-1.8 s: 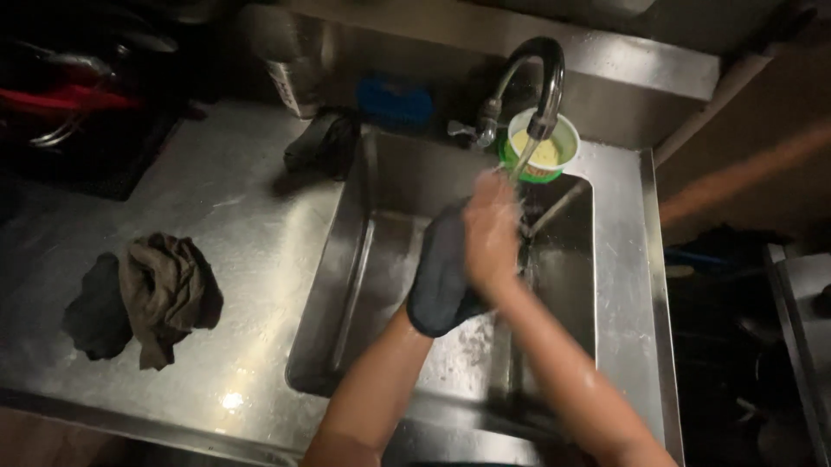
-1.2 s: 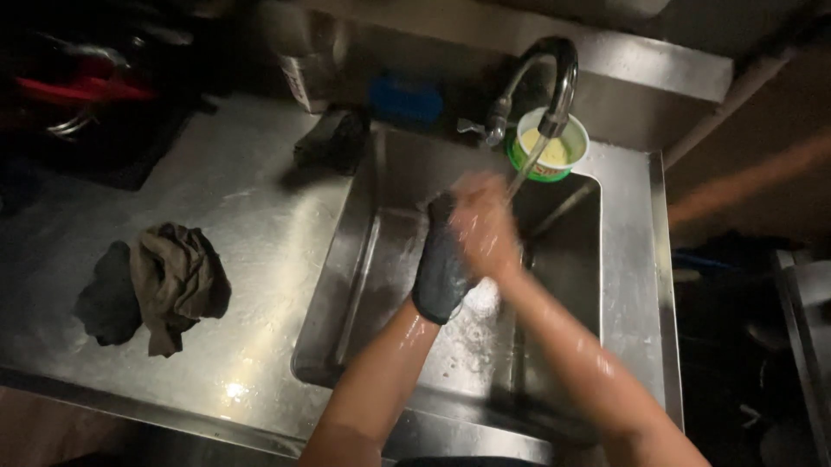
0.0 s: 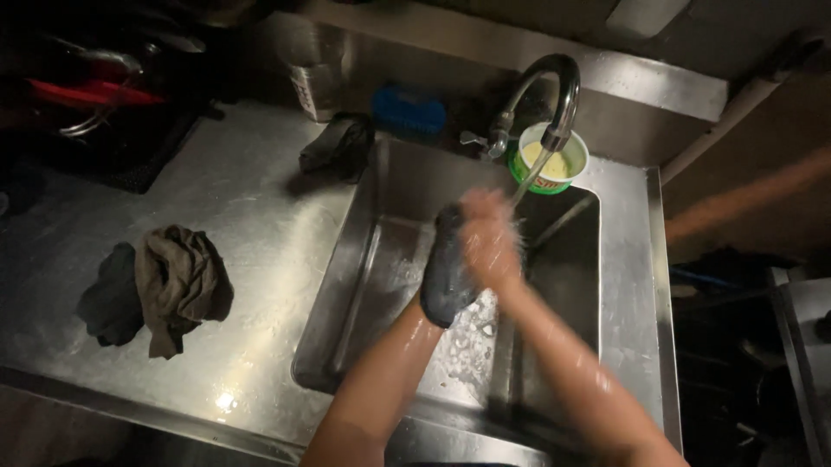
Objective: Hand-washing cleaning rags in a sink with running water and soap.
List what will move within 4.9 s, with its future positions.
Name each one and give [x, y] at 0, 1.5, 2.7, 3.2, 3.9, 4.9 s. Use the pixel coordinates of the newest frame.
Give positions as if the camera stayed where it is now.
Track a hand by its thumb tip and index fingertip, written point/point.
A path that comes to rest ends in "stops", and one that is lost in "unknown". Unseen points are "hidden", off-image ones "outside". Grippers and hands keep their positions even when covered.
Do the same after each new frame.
dark gray rag with yellow reverse side: [448, 270] [454, 278] [485, 269] [497, 241] [490, 262] [491, 231]
left hand: [470, 242]/[478, 237] [466, 232]/[484, 240] [480, 227]/[491, 238] [513, 221]/[511, 209] [471, 219]/[490, 239] [494, 202]/[490, 190]
right hand: [468, 237]/[466, 222] [471, 236]/[476, 243] [490, 215]/[491, 221] [515, 228]/[510, 232] [489, 222]/[491, 224] [506, 241]/[500, 231]

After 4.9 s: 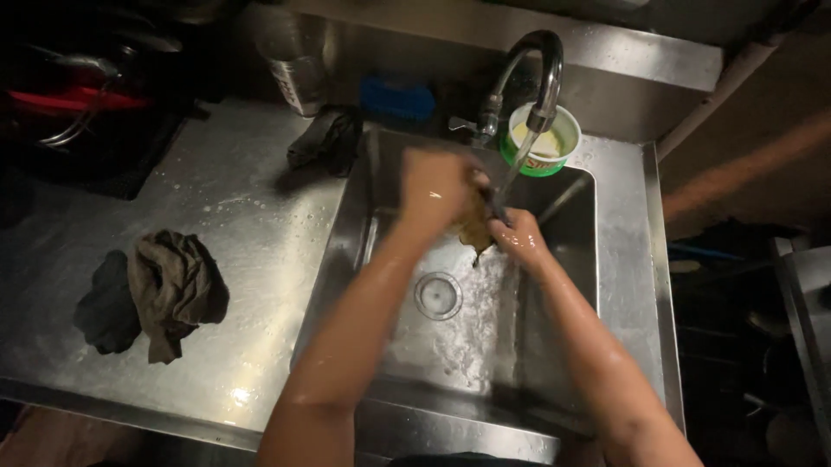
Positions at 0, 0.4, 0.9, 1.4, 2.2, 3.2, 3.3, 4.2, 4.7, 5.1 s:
dark gray rag with yellow reverse side: [479, 214] [452, 219] [486, 223] [482, 237] [478, 224] [473, 214] [461, 214] [481, 208] [475, 207] [486, 201]
left hand: [479, 183]/[475, 172] [440, 203]/[469, 209] [456, 192]/[473, 201] [472, 198]/[481, 214] [442, 185]/[462, 196] [440, 188]/[447, 195] [445, 186]/[463, 199] [450, 174]/[470, 187] [483, 234]/[470, 176] [488, 220]/[485, 207]
right hand: [496, 223]/[490, 213] [450, 213]/[452, 206] [513, 179]/[502, 189] [492, 182]/[499, 199] [497, 221]/[491, 217] [481, 216]/[481, 200] [472, 224]/[468, 202] [511, 164]/[496, 174] [507, 177]/[496, 186] [506, 163]/[489, 186]

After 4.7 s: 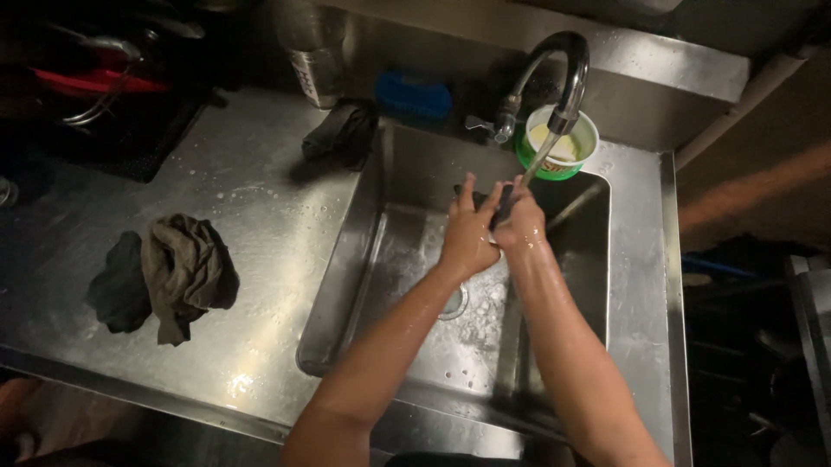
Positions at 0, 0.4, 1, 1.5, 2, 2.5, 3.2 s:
dark gray rag with yellow reverse side: [491, 205] [503, 200] [491, 195] [508, 209] [516, 235] [477, 274] [399, 253]
left hand: [498, 232]/[488, 173] [504, 219]/[501, 205] [491, 221]/[490, 198] [501, 217]/[482, 190] [499, 272]/[491, 268] [477, 329]/[466, 323] [396, 279]/[386, 235]
right hand: [525, 176]/[513, 185] [526, 162]/[508, 184] [505, 169]/[504, 163] [516, 177]/[506, 189] [495, 209]/[499, 242] [459, 254]/[471, 276] [505, 126]/[498, 121]

